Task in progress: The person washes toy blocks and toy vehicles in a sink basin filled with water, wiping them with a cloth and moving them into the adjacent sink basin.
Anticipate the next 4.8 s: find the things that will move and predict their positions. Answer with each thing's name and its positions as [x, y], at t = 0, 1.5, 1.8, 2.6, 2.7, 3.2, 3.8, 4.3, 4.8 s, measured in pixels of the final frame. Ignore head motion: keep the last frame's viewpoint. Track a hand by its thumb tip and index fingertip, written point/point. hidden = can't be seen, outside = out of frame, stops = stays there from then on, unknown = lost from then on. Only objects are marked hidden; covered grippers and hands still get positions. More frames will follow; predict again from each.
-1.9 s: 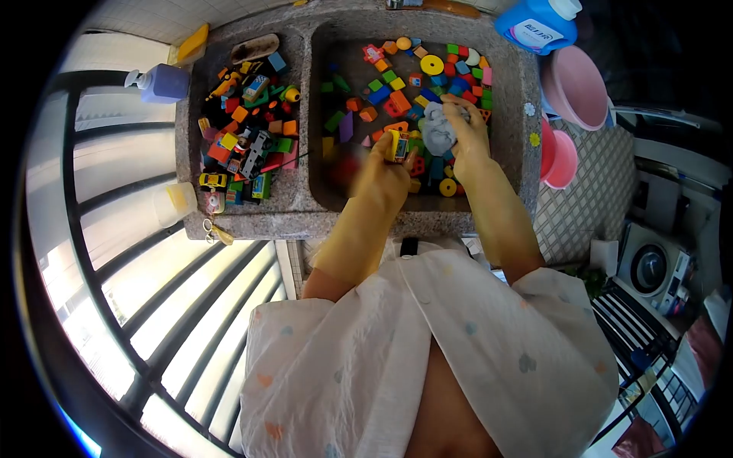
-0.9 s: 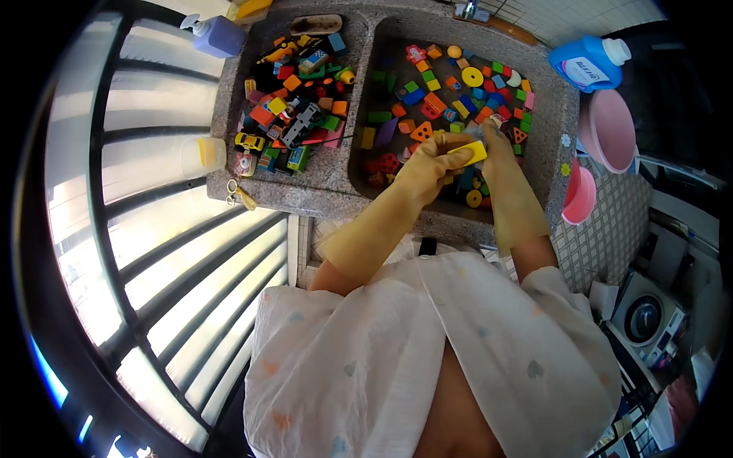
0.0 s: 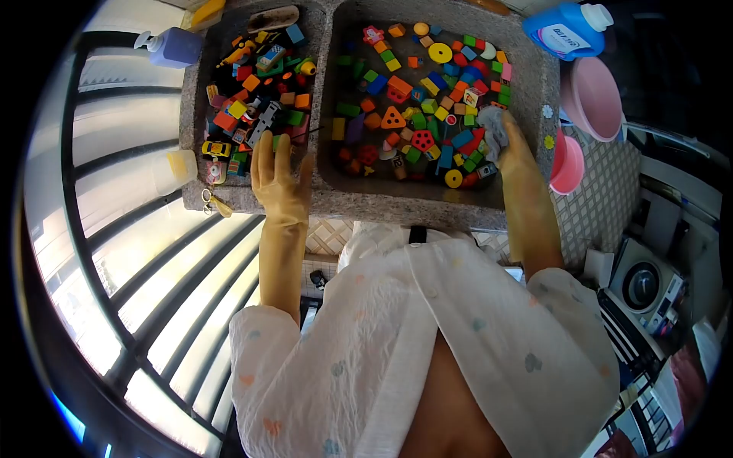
grey-purple cloth: [493, 129] [464, 115] [489, 126] [511, 146] [509, 144] [459, 106] [464, 113] [460, 117] [456, 116]
flat purple block: [355, 128] [318, 90] [242, 94] [254, 88] stops
left hand: [313, 149]/[297, 127] [316, 104]/[316, 107] [243, 104]/[225, 101] [442, 165]/[439, 146] [449, 138]/[442, 136] [441, 109]/[448, 114] [441, 112]/[441, 124] [418, 124]/[423, 130] [353, 92]/[345, 86]
right hand: [503, 116]/[493, 114] [468, 108]/[469, 107] [491, 119]/[488, 119] [513, 150]/[507, 146] [515, 145]/[508, 142] [457, 109]/[467, 100] [470, 108]/[470, 99] [461, 112]/[461, 113] [463, 107]/[453, 102]

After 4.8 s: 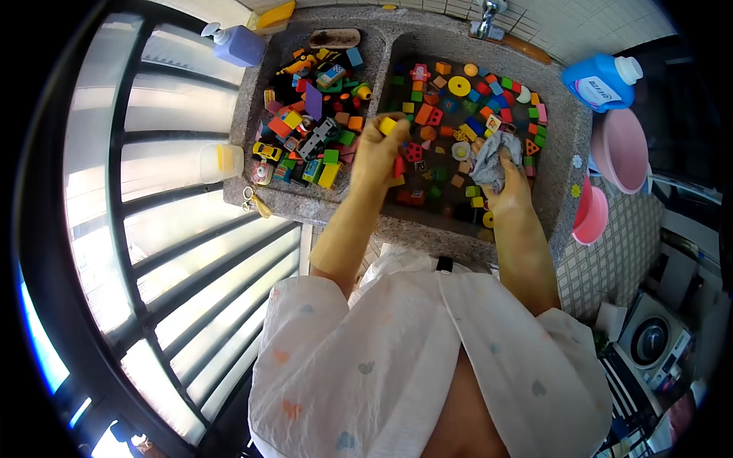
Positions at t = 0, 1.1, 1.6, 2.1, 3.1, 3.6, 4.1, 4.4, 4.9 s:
grey-purple cloth: [495, 158] [544, 213] [542, 210] [543, 217] [560, 225] [550, 224] [534, 177] [472, 117] [475, 140]
red pentagon block with holes: [400, 165] [292, 93] stops
round beige slotted strainer: hidden hidden hidden hidden hidden hidden [467, 143] [457, 126] [454, 123]
left hand: [408, 123]/[400, 116] [506, 161]/[509, 150] [510, 172]/[497, 162] [526, 187]/[516, 184] [527, 231]/[524, 220] [478, 233]/[476, 213] [432, 116]/[484, 133] [480, 147]/[478, 117] [441, 111]/[456, 132]
right hand: [502, 151]/[493, 145] [552, 209]/[545, 208] [548, 203]/[545, 199] [545, 218]/[547, 208] [564, 225]/[572, 214] [557, 222]/[565, 212] [550, 173]/[548, 157] [475, 135]/[478, 110] [451, 149]/[456, 134]

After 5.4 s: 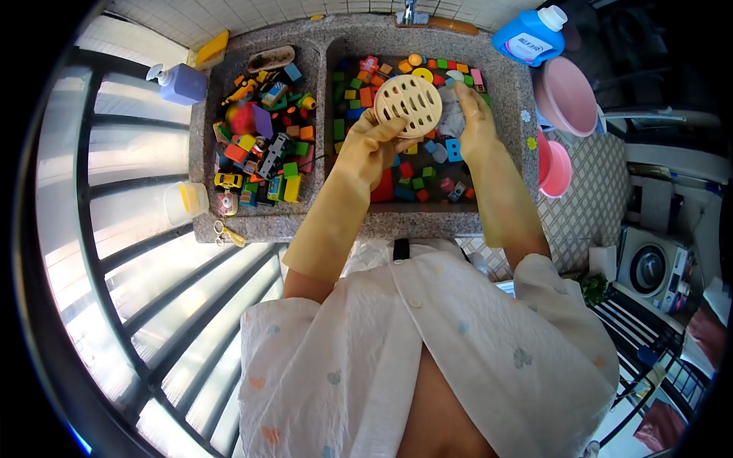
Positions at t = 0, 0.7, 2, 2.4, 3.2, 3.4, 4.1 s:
grey-purple cloth: [450, 114] [440, 116] [466, 144] [411, 108] [410, 132] [416, 122] [464, 158]
round beige slotted strainer: [408, 106] [346, 113] [300, 63] stops
small blue toy car: hidden hidden [406, 134] [402, 130] [394, 121] [409, 146] hidden
left hand: [404, 120]/[401, 105] [353, 123]/[341, 110] [417, 113]/[428, 126] [406, 113]/[417, 129] [407, 135]/[397, 120] [419, 157]/[399, 130] [258, 124]/[231, 113]
right hand: [452, 90]/[448, 86] [438, 113]/[446, 106] [466, 140]/[466, 128] [412, 118]/[419, 102] [404, 137]/[406, 120] [404, 119]/[410, 117] [469, 140]/[463, 139]

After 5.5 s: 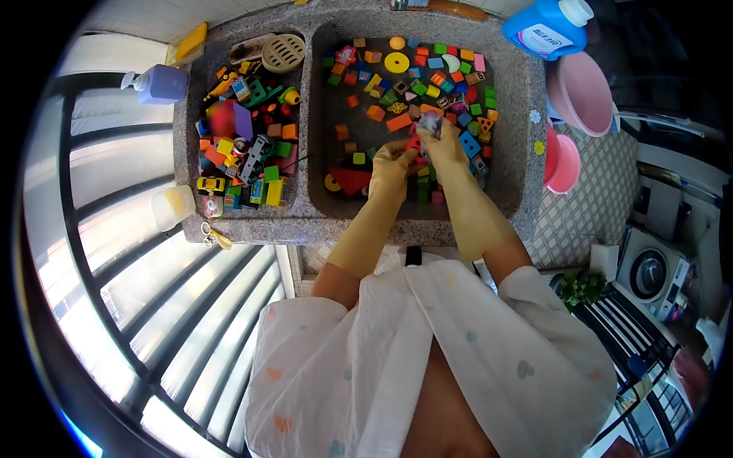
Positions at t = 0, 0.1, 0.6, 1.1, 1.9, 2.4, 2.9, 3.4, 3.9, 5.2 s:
grey-purple cloth: [429, 125] [445, 128] [476, 153] [479, 151] [443, 122] [413, 163] [436, 115] [415, 115] [432, 136] [426, 145]
small orange and pink toy: hidden hidden hidden [430, 139] [366, 139] [348, 141] [417, 142] [375, 130] [212, 131] hidden
flat red triangular piece: [350, 181] [350, 181] [350, 181] [350, 181] [350, 181] [350, 181] [350, 181] [350, 181] [350, 181] [382, 147]
left hand: [414, 148]/[411, 142] [415, 158]/[413, 149] [402, 116]/[389, 110] [441, 142]/[439, 143] [380, 128]/[379, 138] [366, 142]/[361, 136] [431, 138]/[413, 133] [366, 127]/[374, 123] [219, 131]/[201, 117] [411, 145]/[398, 120]
right hand: [417, 132]/[432, 121] [431, 128]/[441, 128] [470, 151]/[482, 149] [472, 151]/[485, 142] [440, 115]/[440, 113] [438, 162]/[427, 144] [439, 118]/[440, 114] [418, 127]/[416, 114] [431, 137]/[438, 119] [432, 154]/[431, 130]

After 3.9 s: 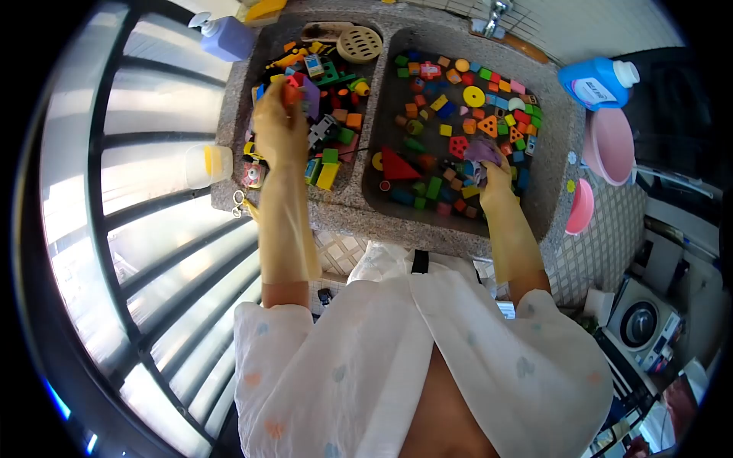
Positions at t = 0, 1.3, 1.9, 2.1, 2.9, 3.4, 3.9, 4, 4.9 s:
grey-purple cloth: [482, 157] [487, 163] [467, 165] [489, 174] [514, 192] [514, 177] [490, 172] [495, 157] [506, 130]
flat red triangular piece: [396, 166] [442, 156] [410, 131] [432, 117] [331, 77] [279, 64] stops
yellow toy dump truck: hidden [456, 139] [428, 110] [454, 137] [474, 149] stops
large yellow disc: [473, 96] [473, 96] [473, 96] [473, 96] [473, 96] [473, 96] [467, 120] [467, 124] [453, 116]
red and pink toy with white label: [431, 71] [431, 71] [431, 71] [431, 71] [431, 71] hidden hidden hidden [460, 140]
left hand: [297, 96]/[282, 76] [472, 160]/[462, 135] [417, 103]/[435, 102] [449, 141]/[445, 120] [347, 50]/[326, 23] [464, 105]/[458, 73] [454, 112]/[457, 125] [454, 114]/[458, 124] [446, 114]/[462, 118]
right hand: [482, 157]/[490, 143] [491, 172]/[493, 151] [482, 175]/[472, 151] [491, 176]/[488, 159] [515, 188]/[519, 180] [514, 183]/[523, 167] [495, 170]/[497, 163] [503, 151]/[501, 150] [508, 121]/[508, 112]

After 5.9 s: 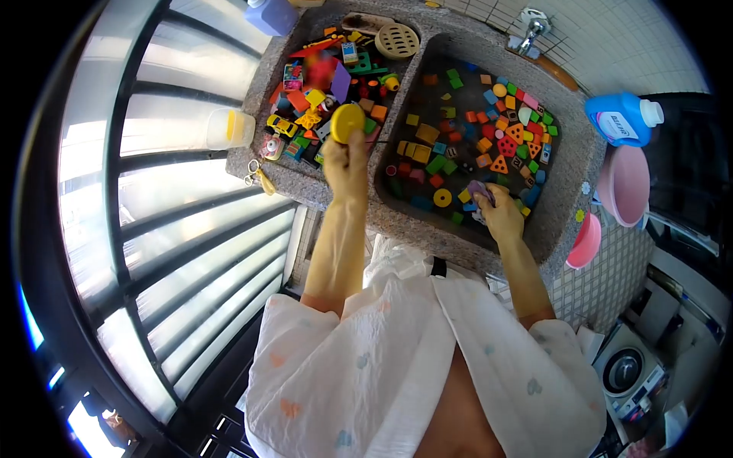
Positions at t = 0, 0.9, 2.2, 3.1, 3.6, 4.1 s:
grey-purple cloth: [480, 195] [513, 209] [495, 156] [503, 132] [525, 198] [531, 212]
yellow toy dump truck: [417, 144] [429, 126] hidden [482, 177] [306, 71] [306, 76]
large yellow disc: [347, 123] [340, 66] stops
left hand: [355, 133]/[355, 135] [431, 143]/[440, 129] [478, 183]/[486, 137] [480, 170]/[489, 173] [331, 85]/[303, 65] [448, 164]/[449, 156]
right hand: [477, 196]/[487, 188] [515, 203]/[515, 191] [500, 163]/[505, 144] [501, 138]/[512, 134] [541, 180]/[528, 171] [542, 201]/[540, 192]

